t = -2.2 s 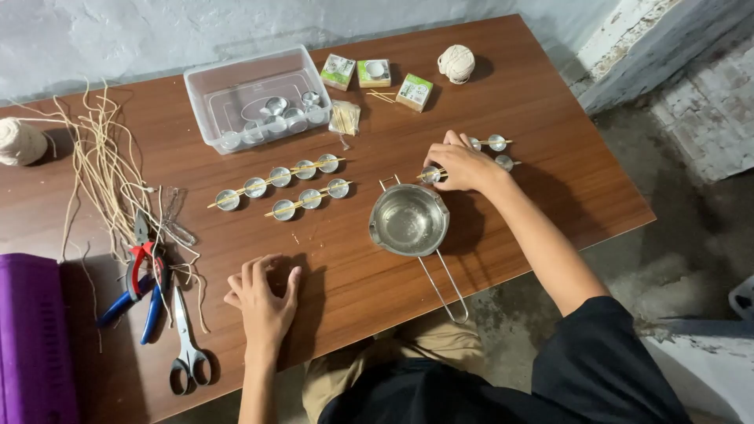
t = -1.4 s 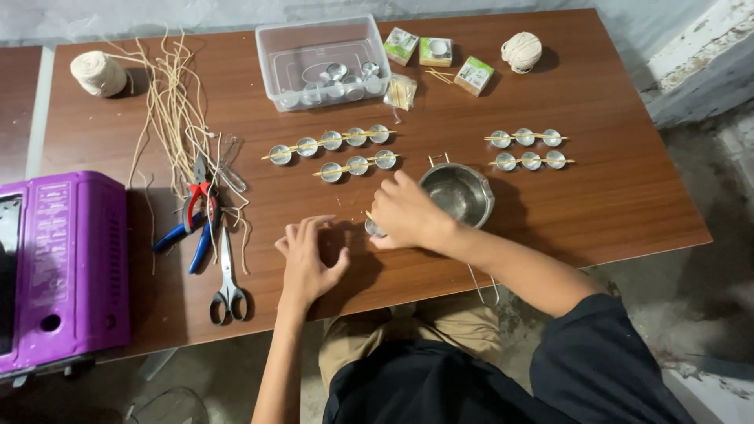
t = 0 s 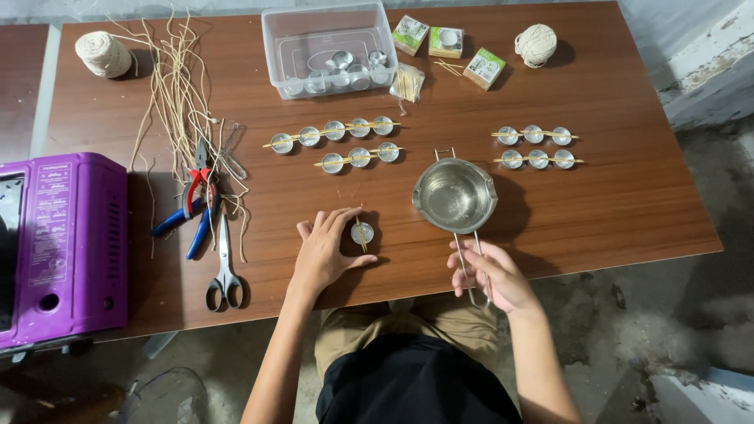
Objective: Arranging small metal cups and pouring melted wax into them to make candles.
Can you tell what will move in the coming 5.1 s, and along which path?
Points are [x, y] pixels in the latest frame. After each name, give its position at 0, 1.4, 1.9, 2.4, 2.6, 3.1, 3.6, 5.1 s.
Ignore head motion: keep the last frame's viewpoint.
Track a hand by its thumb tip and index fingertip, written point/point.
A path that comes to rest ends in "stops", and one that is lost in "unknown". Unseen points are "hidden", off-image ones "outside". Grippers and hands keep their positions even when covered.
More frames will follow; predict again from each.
steel wax pouring pot with wire handle: [455, 196] [412, 207] [411, 206] [410, 205] [410, 206] [409, 206] [409, 207] [423, 205]
left hand: [374, 263]/[360, 211] [376, 259]/[363, 212] [376, 258]/[363, 211] [375, 258]/[363, 211] [376, 258]/[363, 212] [376, 259]/[363, 212] [374, 258]/[363, 212] [354, 257]/[360, 211]
right hand: [466, 253]/[449, 246] [420, 265]/[420, 262] [420, 264]/[421, 262] [420, 263]/[421, 260] [419, 263]/[421, 261] [418, 263]/[421, 262] [419, 264]/[421, 263] [432, 263]/[433, 259]

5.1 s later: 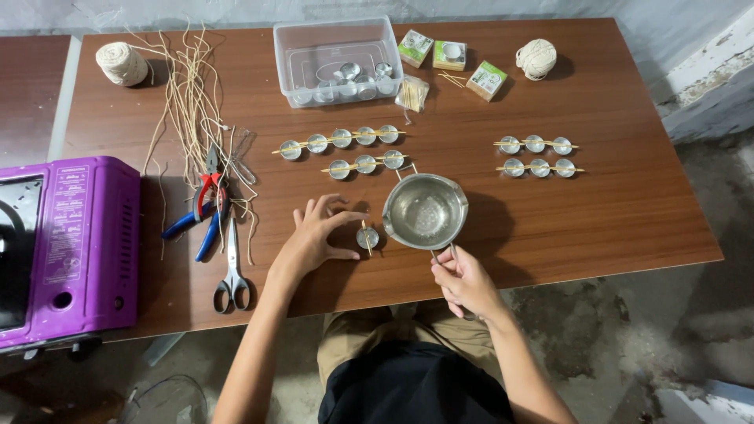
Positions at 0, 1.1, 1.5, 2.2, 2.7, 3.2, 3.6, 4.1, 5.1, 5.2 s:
steel wax pouring pot with wire handle: [425, 212] [445, 214] [445, 214] [446, 213] [446, 213] [445, 214] [444, 213] [443, 210] [438, 196] [438, 196]
small metal candle cup with wick sticks: [368, 238] [345, 227] [323, 211] [313, 185] [313, 179] stops
left hand: [357, 262]/[363, 217] [343, 247]/[344, 216] [328, 230]/[320, 200] [323, 201]/[307, 179] [326, 191]/[306, 175] [328, 189]/[308, 172] [330, 188]/[308, 171] [329, 188]/[306, 168] [338, 237]/[325, 238] [338, 238]/[324, 237]
right hand: [434, 269]/[435, 266] [451, 268]/[452, 265] [451, 268]/[452, 266] [451, 269]/[453, 266] [451, 269]/[453, 266] [452, 269]/[453, 266] [451, 269]/[452, 266] [449, 264]/[450, 262] [526, 161]/[535, 142] [517, 152]/[527, 130]

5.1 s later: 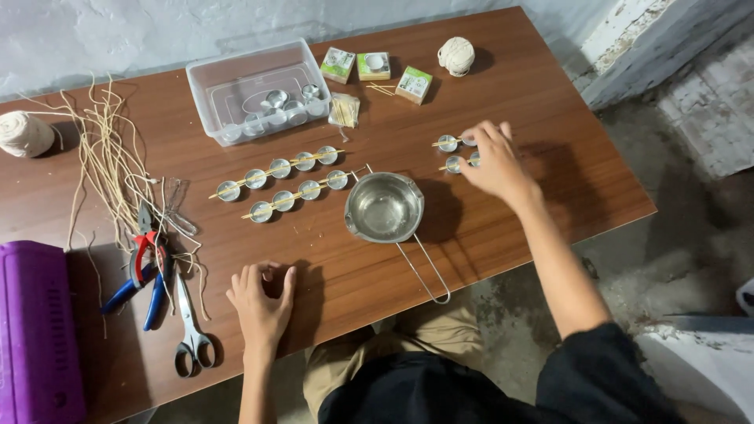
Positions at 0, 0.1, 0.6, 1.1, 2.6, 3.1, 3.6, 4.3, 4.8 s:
steel wax pouring pot with wire handle: [384, 208] [384, 208] [384, 208] [384, 208] [384, 208] [382, 207] [368, 224] [356, 229] [355, 228]
small metal candle cup with wick sticks: [448, 144] [448, 144] [445, 143] [386, 159] [308, 264] stops
left hand: [291, 272]/[278, 275] [291, 273]/[276, 275] [292, 272]/[275, 266] [291, 272]/[271, 263] [320, 286]/[284, 248] [321, 283]/[295, 247] [331, 292]/[303, 248] stops
right hand: [460, 159]/[465, 140] [451, 151]/[457, 128] [439, 156]/[446, 139] [383, 178]/[390, 154] [441, 229]/[435, 245] [393, 261]/[391, 265] [386, 277]/[390, 278] [378, 285]/[382, 284] [377, 285]/[382, 284]

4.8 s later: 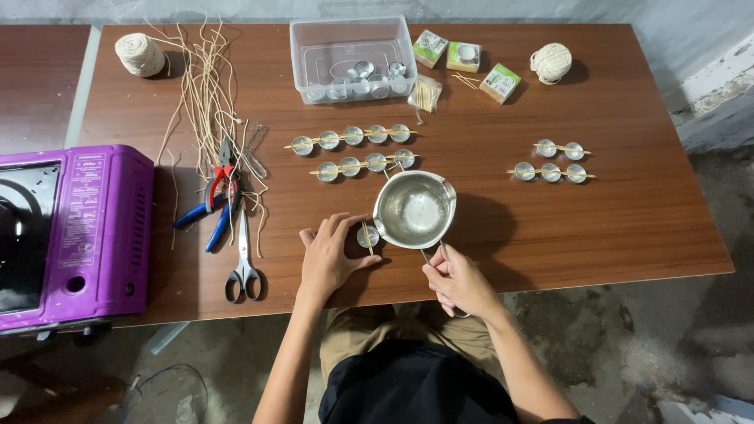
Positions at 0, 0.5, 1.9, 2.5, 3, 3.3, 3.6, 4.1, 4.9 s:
steel wax pouring pot with wire handle: [415, 210] [414, 211] [412, 211] [412, 212] [416, 210] [421, 210] [433, 212] [444, 213] [445, 213]
small metal candle cup with wick sticks: [368, 237] [368, 237] [368, 237] [368, 237] [368, 237] [368, 237] [368, 237] [368, 237] [352, 228]
left hand: [379, 263]/[363, 217] [379, 263]/[362, 218] [380, 262]/[363, 218] [380, 262]/[363, 217] [379, 264]/[362, 217] [379, 264]/[362, 217] [380, 268]/[362, 217] [350, 259]/[361, 214] [350, 248]/[351, 217]
right hand: [424, 269]/[429, 269] [424, 270]/[429, 271] [423, 271]/[427, 272] [423, 271]/[427, 272] [427, 270]/[431, 270] [432, 268]/[435, 268] [444, 269]/[446, 271] [455, 270]/[457, 271] [455, 269]/[458, 270]

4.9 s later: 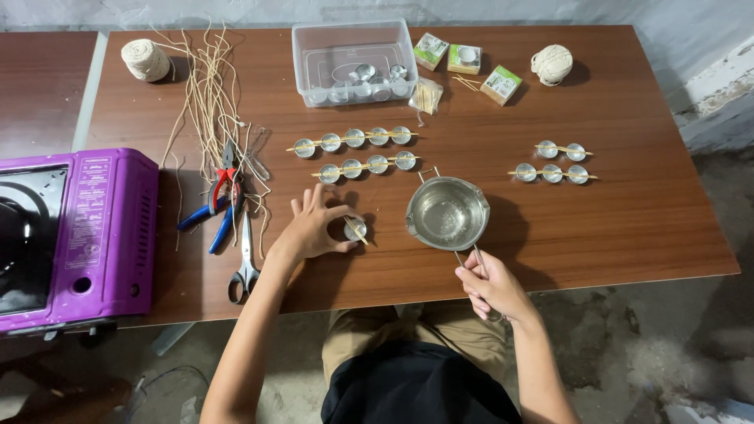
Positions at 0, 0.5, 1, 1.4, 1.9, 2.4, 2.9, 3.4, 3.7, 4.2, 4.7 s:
small metal candle cup with wick sticks: [355, 230] [320, 217] [305, 193] [302, 185] [302, 179] stops
left hand: [353, 249]/[353, 219] [325, 235]/[318, 207] [316, 211]/[301, 186] [313, 198]/[294, 180] [312, 194]/[296, 173] [314, 193]/[296, 173] [315, 192]/[296, 171] [315, 202]/[283, 161] [359, 232]/[345, 211] [360, 240]/[353, 223] [360, 238]/[351, 221]
right hand: [458, 270]/[461, 271] [457, 271]/[460, 272] [459, 272]/[461, 273] [459, 273]/[461, 272] [459, 272]/[461, 273] [459, 272]/[462, 273] [459, 272]/[462, 273] [459, 270]/[462, 272] [456, 262]/[461, 265] [539, 209]/[549, 194] [531, 185]/[532, 168]

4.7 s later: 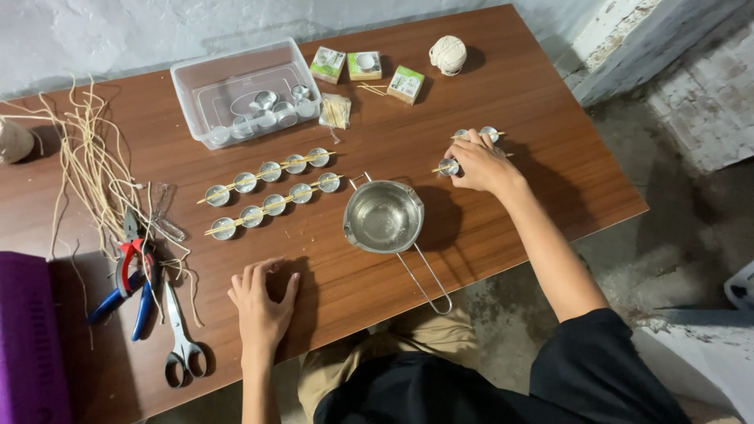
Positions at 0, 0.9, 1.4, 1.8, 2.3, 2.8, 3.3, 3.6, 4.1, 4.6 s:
steel wax pouring pot with wire handle: [384, 218] [384, 218] [384, 218] [384, 218] [384, 218] [379, 217] [376, 220] [374, 219] [366, 223] [362, 224]
small metal candle cup with wick sticks: [448, 167] [334, 266] [324, 282] [317, 294] [317, 293] [322, 286] [341, 277] stops
left hand: [295, 278]/[282, 263] [286, 288]/[277, 271] [321, 320]/[296, 262] [321, 321]/[298, 260] [324, 313]/[300, 260] [326, 303]/[304, 253] [345, 295]/[324, 244] [345, 298]/[321, 244] [341, 300]/[308, 249] [341, 297]/[305, 252]
right hand: [453, 177]/[450, 160] [342, 283]/[346, 248] [321, 292]/[335, 276] [332, 299]/[325, 278] [422, 249]/[423, 244] [397, 263]/[395, 264] [402, 267]/[404, 264] [404, 265]/[407, 260] stops

